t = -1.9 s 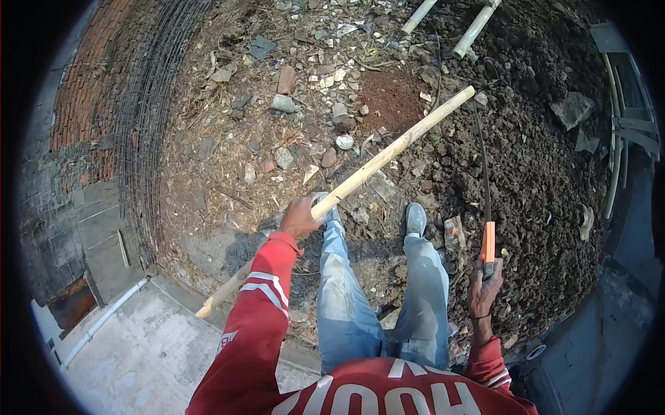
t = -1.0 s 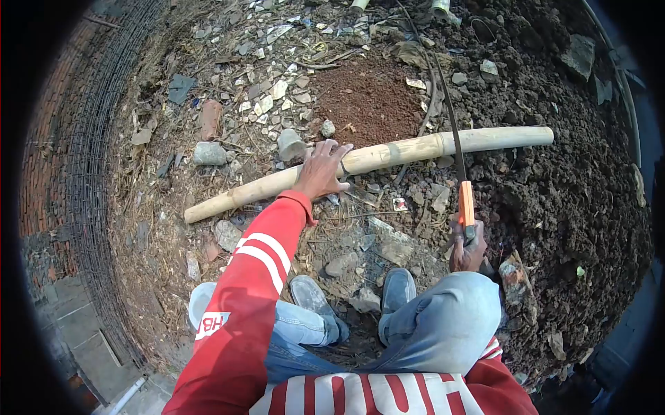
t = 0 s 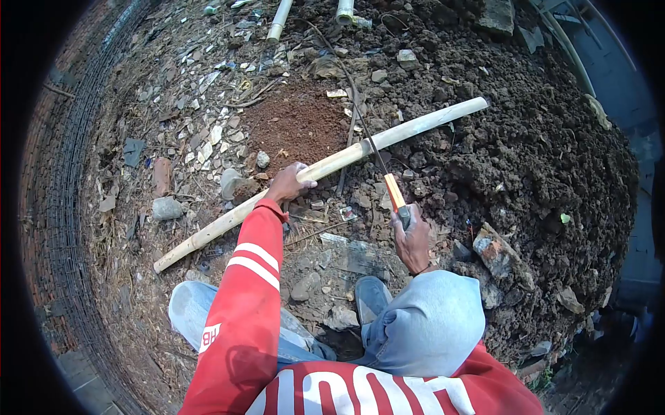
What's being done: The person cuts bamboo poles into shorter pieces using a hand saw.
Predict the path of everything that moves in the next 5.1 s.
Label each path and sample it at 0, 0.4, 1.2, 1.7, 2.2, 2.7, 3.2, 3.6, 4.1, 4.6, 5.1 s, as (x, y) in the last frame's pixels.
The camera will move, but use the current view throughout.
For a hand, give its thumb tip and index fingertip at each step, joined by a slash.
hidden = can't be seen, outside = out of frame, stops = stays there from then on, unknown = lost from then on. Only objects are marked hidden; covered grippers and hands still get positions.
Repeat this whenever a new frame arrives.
pale bamboo pole: (320, 169) (310, 173) (281, 190) (281, 195) (284, 193) (276, 199) stops
hand saw with orange handle: (382, 166) (382, 163) (366, 174) (352, 178) (369, 173) (353, 181) (357, 186) (345, 164) (342, 159) (342, 160) (340, 155)
left hand: (316, 183)/(308, 166) (303, 192)/(293, 164) (325, 178)/(312, 159) (326, 169)/(322, 157) (331, 171)/(323, 159) (333, 168)/(315, 161) (336, 155)/(320, 170) stops
right hand: (394, 212)/(402, 213) (394, 219)/(402, 216) (379, 228)/(382, 230) (369, 223)/(373, 225) (382, 221)/(384, 224) (374, 226)/(378, 227) (377, 233)/(382, 236) (362, 201)/(367, 207) (359, 191)/(361, 199) (361, 192)/(361, 199) (358, 187)/(358, 193)

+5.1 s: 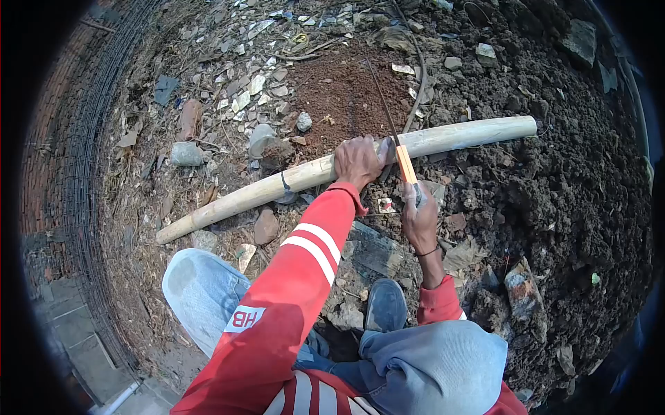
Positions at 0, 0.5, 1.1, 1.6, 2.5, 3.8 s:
hand saw with orange handle: (397, 140) (398, 136) (407, 177) (407, 171) (394, 136) (401, 173)
left hand: (387, 137)/(368, 147) (384, 134)/(370, 145) (381, 135)/(369, 148) (380, 134)/(369, 148) (380, 134)/(368, 149) (376, 167)/(364, 142)
right hand: (409, 184)/(406, 190) (409, 177)/(409, 188) (417, 227)/(414, 235) (417, 220)/(412, 228) (406, 177)/(405, 185) (415, 227)/(406, 232)

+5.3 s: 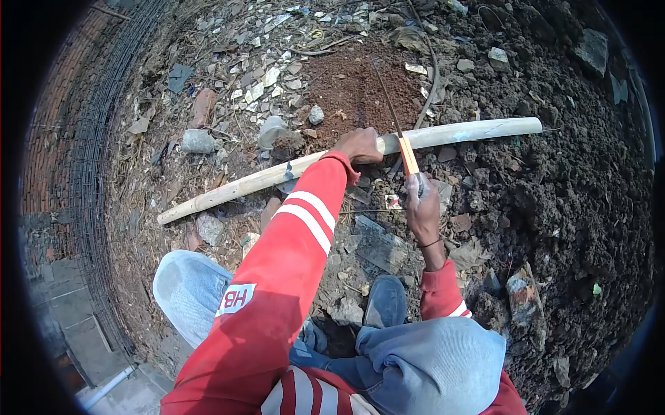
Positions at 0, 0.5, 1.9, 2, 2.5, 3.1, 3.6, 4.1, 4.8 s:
hand saw with orange handle: (400, 133) (398, 127) (405, 160) (396, 145) (396, 138) (402, 167) (406, 177) (400, 158) (418, 218)
right hand: (411, 173)/(410, 183) (409, 168)/(408, 179) (414, 211)/(410, 218) (405, 191)/(406, 195) (404, 183)/(404, 189) (409, 215)/(408, 222) (415, 231)/(414, 236) (413, 206)/(409, 213) (426, 269)/(423, 271)

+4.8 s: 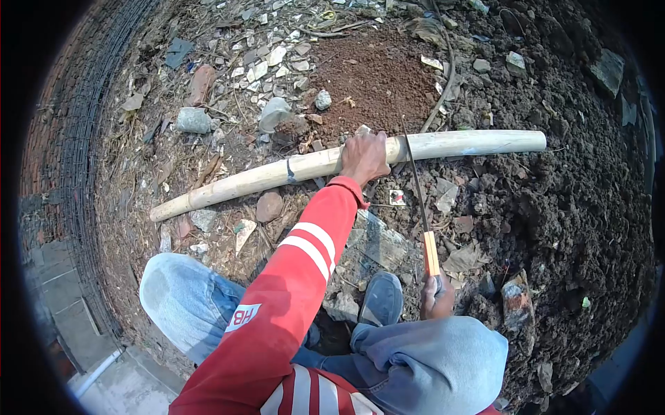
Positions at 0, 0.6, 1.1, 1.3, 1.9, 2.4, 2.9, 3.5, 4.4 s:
pale bamboo pole: (318, 164) (320, 162) (319, 162) (319, 158) (316, 159) (313, 158) (312, 159) (317, 161) (305, 155)
hand saw with orange handle: (424, 218) (413, 162) (412, 156) (415, 175) (423, 227) (422, 226) (424, 233) (409, 150) (404, 149)
left hand: (380, 159)/(377, 142) (381, 154)/(377, 138) (378, 153)/(375, 136) (376, 155)/(373, 140) (374, 153)/(370, 142) (372, 150)/(370, 142) (371, 152)/(369, 144) (375, 152)/(362, 143) (368, 151)/(361, 144)
right hand: (429, 272)/(425, 272) (419, 213)/(417, 216) (421, 208)/(416, 211) (423, 229)/(419, 233) (426, 283)/(421, 281) (427, 280)/(420, 278) (429, 287)/(423, 284) (415, 202)/(411, 208) (416, 199)/(411, 205)

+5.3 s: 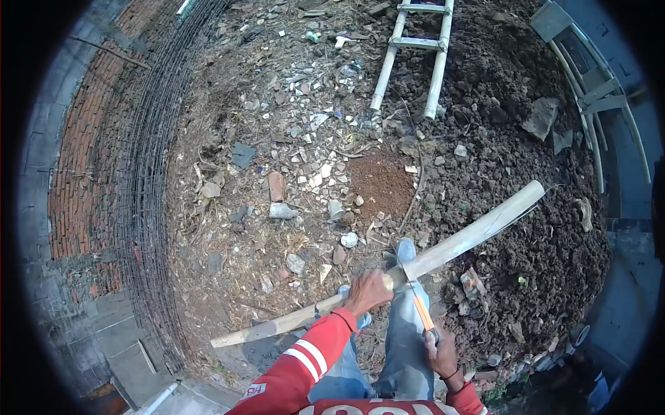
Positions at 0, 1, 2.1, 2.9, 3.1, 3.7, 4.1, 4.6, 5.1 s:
pale bamboo pole: (364, 292) (472, 117) (502, 129) (477, 134) (477, 132) (474, 129) (472, 127) (472, 123) (473, 121)
hand saw with orange handle: (412, 288) (502, 170) (501, 170) (483, 181) (481, 183) (503, 160) (500, 159) (505, 151) (497, 157)
left hand: (388, 286)/(380, 278) (489, 151)/(490, 144) (517, 155)/(522, 160) (490, 158)/(496, 155) (491, 158)/(494, 154) (487, 152)/(493, 150) (487, 151)/(492, 149) stops
right hand: (426, 330)/(425, 331) (497, 191)/(487, 196) (474, 185)/(470, 188) (467, 189)/(462, 189) (464, 190)/(459, 190) (487, 170)/(481, 171) (482, 171)/(476, 171) (488, 168)/(481, 166) (480, 168)/(474, 168)

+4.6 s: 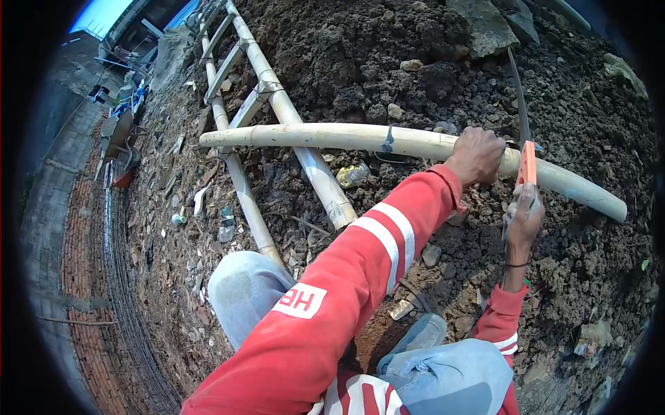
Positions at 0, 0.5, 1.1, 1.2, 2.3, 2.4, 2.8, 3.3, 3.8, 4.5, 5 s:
pale bamboo pole: (419, 143) (417, 136) (414, 132) (417, 142) (408, 132) (409, 130) (413, 123) (411, 121) (417, 128) (417, 128) (416, 134)
hand saw with orange handle: (525, 133) (521, 160) (502, 264) (518, 181) (515, 176) (503, 246) (505, 223) (509, 232) (510, 236) (521, 155) (522, 143)
left hand: (486, 164)/(486, 155) (482, 156)/(484, 144) (479, 154)/(480, 143) (480, 160)/(482, 149) (475, 148)/(477, 140) (474, 149)/(475, 143) (477, 142)/(477, 132) (507, 141)/(482, 137) (516, 131)/(487, 131) (516, 136)/(487, 135) (516, 139)/(486, 140)
right hand: (528, 205)/(511, 215) (514, 223)/(501, 230) (489, 310)/(475, 304) (508, 239)/(495, 245) (505, 238)/(496, 244) (490, 291)/(482, 294) (489, 282)/(478, 283) (493, 293)/(480, 295) (491, 299)/(480, 298) (515, 216)/(506, 220) (518, 208)/(505, 216)

